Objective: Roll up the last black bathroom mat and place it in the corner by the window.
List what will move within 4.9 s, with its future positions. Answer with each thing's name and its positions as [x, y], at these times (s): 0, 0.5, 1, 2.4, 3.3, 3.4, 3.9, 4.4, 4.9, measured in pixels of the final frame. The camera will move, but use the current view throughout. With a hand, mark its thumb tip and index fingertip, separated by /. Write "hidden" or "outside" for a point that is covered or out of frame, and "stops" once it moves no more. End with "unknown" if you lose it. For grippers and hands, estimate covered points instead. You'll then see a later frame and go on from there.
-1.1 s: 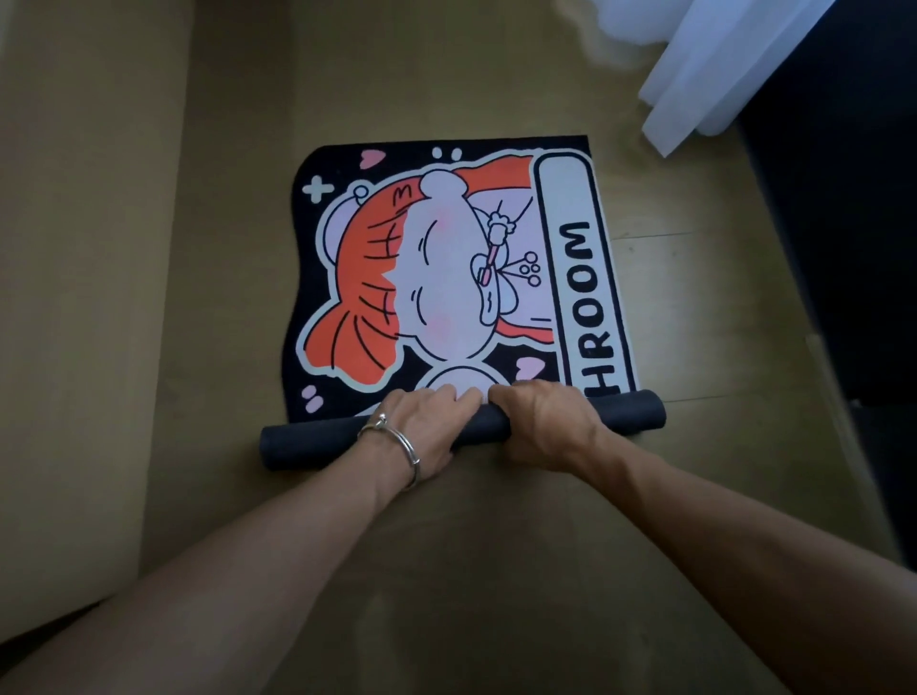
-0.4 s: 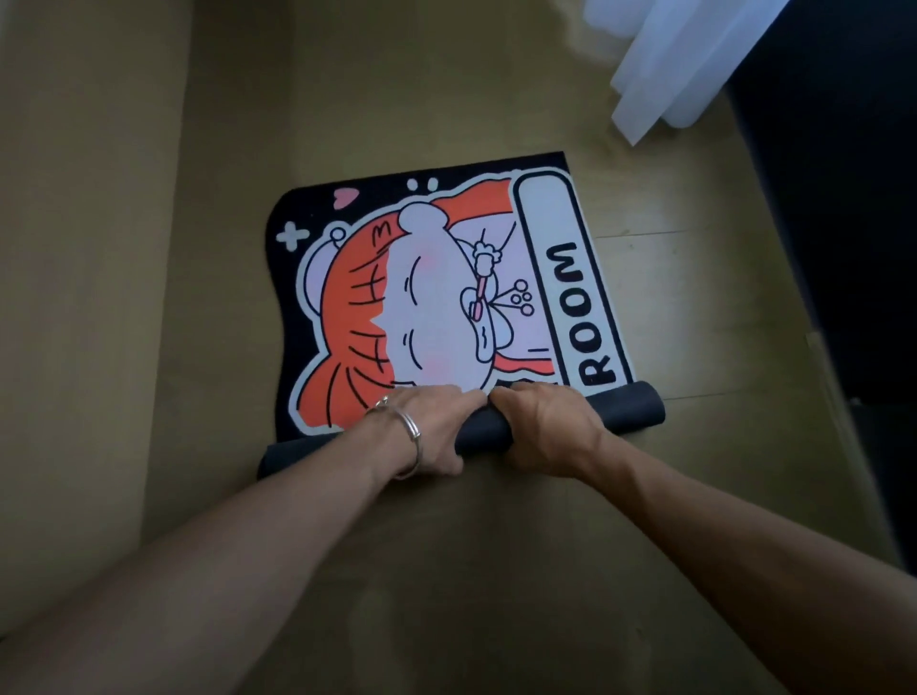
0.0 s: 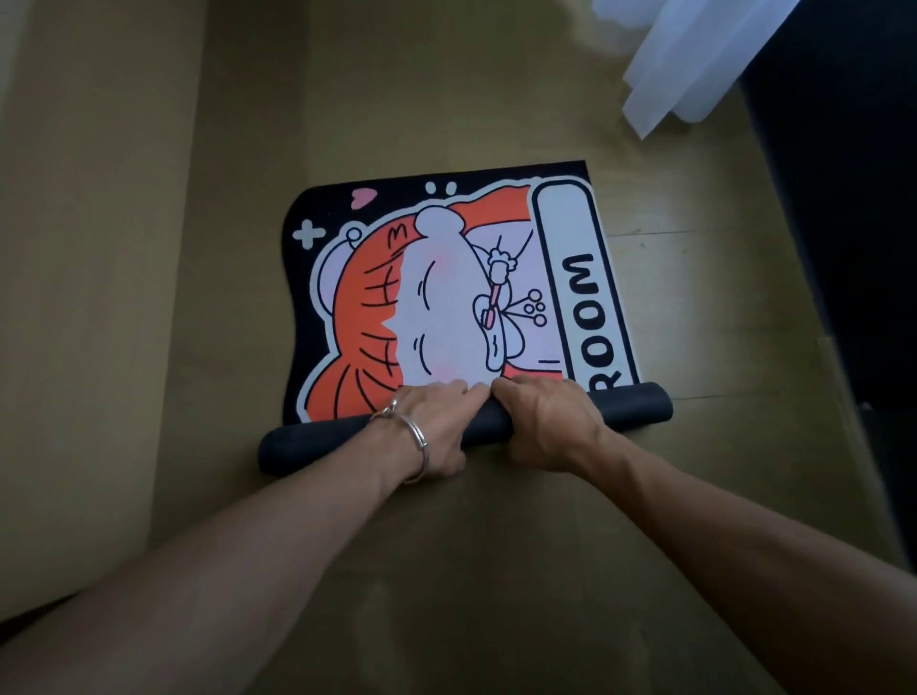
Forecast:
black cartoon bathroom mat: [451, 322] [452, 332] [456, 335] [469, 352] [462, 386] [465, 387] [462, 410] [488, 370] [534, 342]
left hand: [466, 439]/[480, 397] [467, 447]/[479, 399] [468, 443]/[475, 400] [475, 410]/[483, 368] [479, 426]/[488, 367] [471, 416]/[489, 356] [482, 427]/[481, 376] [559, 367]/[497, 354] [564, 334]/[515, 323]
right hand: [503, 426]/[495, 398] [507, 420]/[501, 393] [503, 428]/[494, 385] [508, 418]/[504, 366] [497, 425]/[495, 374] [495, 434]/[496, 383] [503, 429]/[495, 366] [524, 360]/[531, 328] [559, 350]/[551, 302]

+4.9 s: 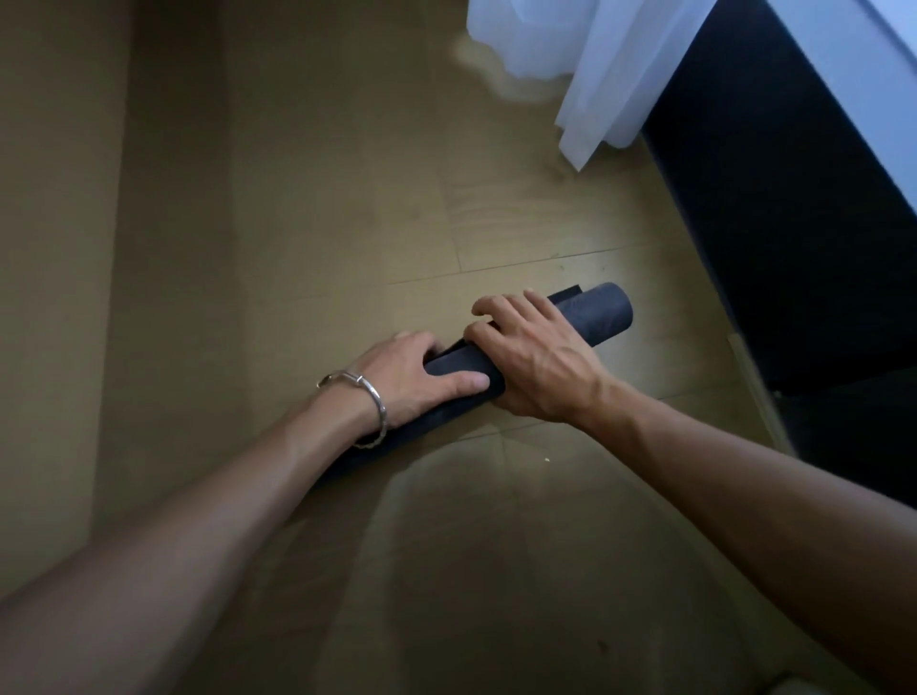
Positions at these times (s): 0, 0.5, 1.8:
black cartoon bathroom mat: [466, 381] [455, 390] [671, 355]
left hand: [488, 373]/[445, 366] [479, 423]/[434, 372] [673, 347]/[661, 341]
right hand: [491, 386]/[480, 341] [491, 392]/[479, 353] [662, 382]/[666, 314]

